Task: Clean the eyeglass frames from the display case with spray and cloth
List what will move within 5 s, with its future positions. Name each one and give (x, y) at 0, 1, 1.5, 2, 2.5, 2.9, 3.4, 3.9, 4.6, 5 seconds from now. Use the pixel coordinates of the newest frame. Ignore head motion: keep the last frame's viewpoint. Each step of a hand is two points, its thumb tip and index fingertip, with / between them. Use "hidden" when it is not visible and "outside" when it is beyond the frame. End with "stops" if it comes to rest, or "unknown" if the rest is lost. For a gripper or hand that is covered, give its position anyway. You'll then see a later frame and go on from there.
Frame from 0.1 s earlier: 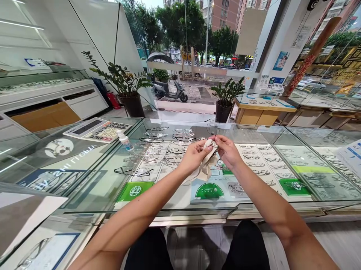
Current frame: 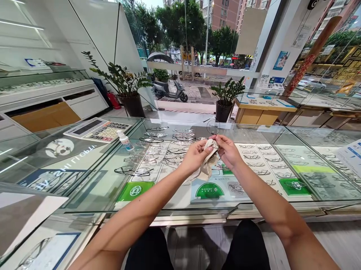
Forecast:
beige cleaning cloth: (207, 159) (208, 158) (206, 158) (179, 110) (181, 125) (182, 122) (168, 111) (167, 111) (167, 110) (168, 113)
black thin-rimmed eyeglasses: (213, 139) (216, 137) (216, 138) (215, 97) (220, 109) (222, 109) (215, 76) stops
left hand: (218, 149)/(216, 145) (217, 148)/(214, 140) (211, 139)/(210, 143) (210, 83)/(191, 91) (217, 116)/(210, 84) (216, 117)/(212, 87) (203, 93)/(187, 56) (199, 88)/(185, 55) (203, 98)/(183, 46) (205, 99)/(184, 46)
right hand: (216, 137)/(212, 138) (216, 137)/(214, 138) (218, 136)/(216, 136) (222, 97)/(225, 110) (222, 107)/(225, 119) (223, 105)/(226, 118) (255, 87)/(259, 97) (253, 95)/(254, 102) (243, 95)/(246, 103) (244, 93)/(245, 99)

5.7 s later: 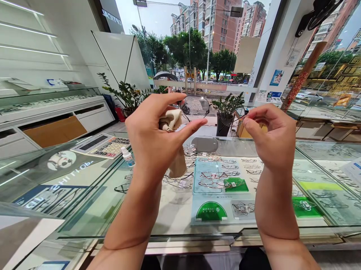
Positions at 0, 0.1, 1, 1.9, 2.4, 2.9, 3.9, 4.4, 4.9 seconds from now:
beige cleaning cloth: (175, 143) (176, 143) (180, 140) (186, 145) (184, 142) (190, 139) (197, 139) (202, 135) (201, 133)
black thin-rimmed eyeglasses: (214, 109) (215, 109) (214, 110) (223, 130) (220, 125) (210, 127) (208, 130) (209, 131) (211, 131)
left hand: (213, 133)/(194, 85) (212, 131)/(194, 85) (210, 122)/(191, 103) (218, 136)/(211, 109) (208, 121)/(197, 103) (196, 106)/(193, 111) (202, 106)/(197, 114) (212, 120)/(208, 116) (217, 121)/(207, 117)
right hand: (244, 119)/(246, 122) (243, 117)/(247, 123) (243, 113)/(235, 114) (235, 118)/(229, 123) (223, 124)/(221, 129) (215, 124)/(210, 127) (206, 127)/(203, 133) (208, 128)/(206, 134) (210, 128)/(208, 133)

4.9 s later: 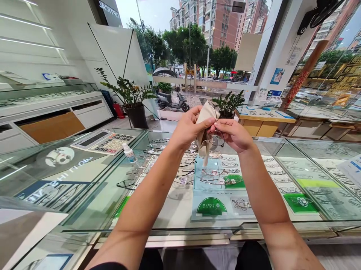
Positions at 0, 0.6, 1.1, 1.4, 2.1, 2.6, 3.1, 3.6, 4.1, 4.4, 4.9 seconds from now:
beige cleaning cloth: (205, 129) (209, 134) (205, 136) (215, 145) (214, 139) (212, 142) (210, 141) (195, 123) (191, 137) (185, 134) (180, 134)
black thin-rimmed eyeglasses: (214, 127) (216, 126) (219, 120) (222, 122) (222, 124) (222, 123) (220, 122) (226, 122) (228, 122) (219, 100) (218, 99)
left hand: (221, 118)/(210, 114) (221, 121)/(213, 118) (207, 102)/(210, 116) (223, 113)/(222, 130) (227, 115)/(221, 127) (234, 128)/(224, 125) (225, 116)/(219, 127) (219, 130)/(209, 110) (219, 129)/(213, 104) (207, 115)/(189, 86) (207, 114)/(189, 87)
right hand: (214, 124)/(211, 130) (217, 123)/(216, 131) (228, 112)/(224, 120) (227, 108)/(222, 115) (222, 109)/(215, 113) (222, 110)/(219, 115) (226, 108)/(225, 114) (230, 118)/(232, 127) (237, 117)/(233, 121) (236, 119)/(249, 95) (237, 119)/(248, 93)

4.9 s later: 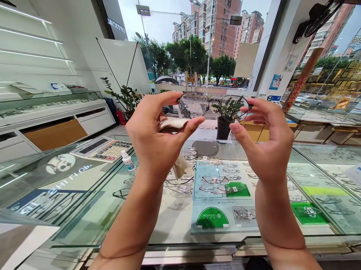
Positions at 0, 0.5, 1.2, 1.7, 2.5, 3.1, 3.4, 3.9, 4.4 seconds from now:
beige cleaning cloth: (176, 143) (179, 140) (184, 140) (184, 140) (183, 140) stops
left hand: (203, 122)/(184, 95) (203, 121)/(187, 95) (208, 119)/(194, 99) (212, 121)/(196, 101) (208, 118)/(191, 96) (206, 119)/(192, 97) (205, 118)/(192, 96) (206, 118)/(188, 99) (205, 118)/(188, 98)
right hand: (234, 126)/(245, 100) (233, 126)/(242, 105) (234, 125)/(241, 107) (234, 126)/(239, 110) (231, 125)/(236, 110) (232, 122)/(241, 102) (233, 121)/(240, 103) (228, 122)/(235, 105) (229, 122)/(238, 103)

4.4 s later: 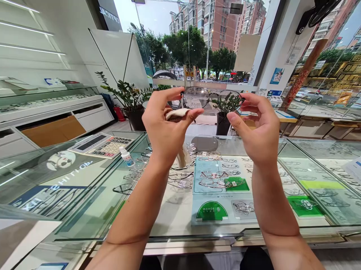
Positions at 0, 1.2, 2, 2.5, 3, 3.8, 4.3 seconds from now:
beige cleaning cloth: (180, 133) (181, 129) (185, 135) (189, 142) (190, 142) (186, 175) (173, 171)
black thin-rimmed eyeglasses: (212, 100) (214, 100) (217, 100) (216, 102) (217, 102) (243, 101) (215, 142)
left hand: (204, 111)/(186, 91) (197, 112)/(182, 86) (208, 110)/(191, 89) (208, 115)/(188, 88) (210, 113)/(187, 90) (220, 109)/(224, 126) (190, 142)/(185, 144)
right hand: (229, 116)/(238, 96) (250, 104)/(243, 98) (253, 104)/(242, 95) (248, 103)/(238, 99) (249, 102)/(237, 100) (231, 128)/(228, 121) (215, 148)/(217, 147)

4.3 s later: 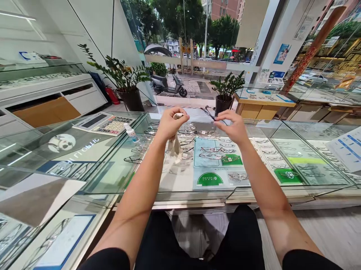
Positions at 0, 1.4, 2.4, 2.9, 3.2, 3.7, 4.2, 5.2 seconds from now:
beige cleaning cloth: (175, 143) (183, 146) (185, 142) (187, 142) (191, 138) (194, 141) (192, 141) (187, 129)
black thin-rimmed eyeglasses: (212, 116) (209, 144) stops
pink clear-rimmed eyeglasses: (205, 133) (204, 133) (203, 128) (200, 125) (204, 127) (207, 129) (207, 129) (214, 126)
left hand: (189, 118)/(185, 120) (194, 132)/(195, 132) (196, 129)/(194, 131) (203, 127)/(200, 129) (202, 128)/(200, 128) (199, 135)/(205, 132) (209, 133)/(204, 135) (189, 125)/(187, 121)
right hand: (213, 122)/(215, 122) (208, 139)/(208, 141) (212, 127)/(206, 132) (206, 134)/(199, 126) (207, 130)/(203, 131) (208, 129)/(208, 130) (210, 129)/(209, 131) (218, 125)/(220, 126)

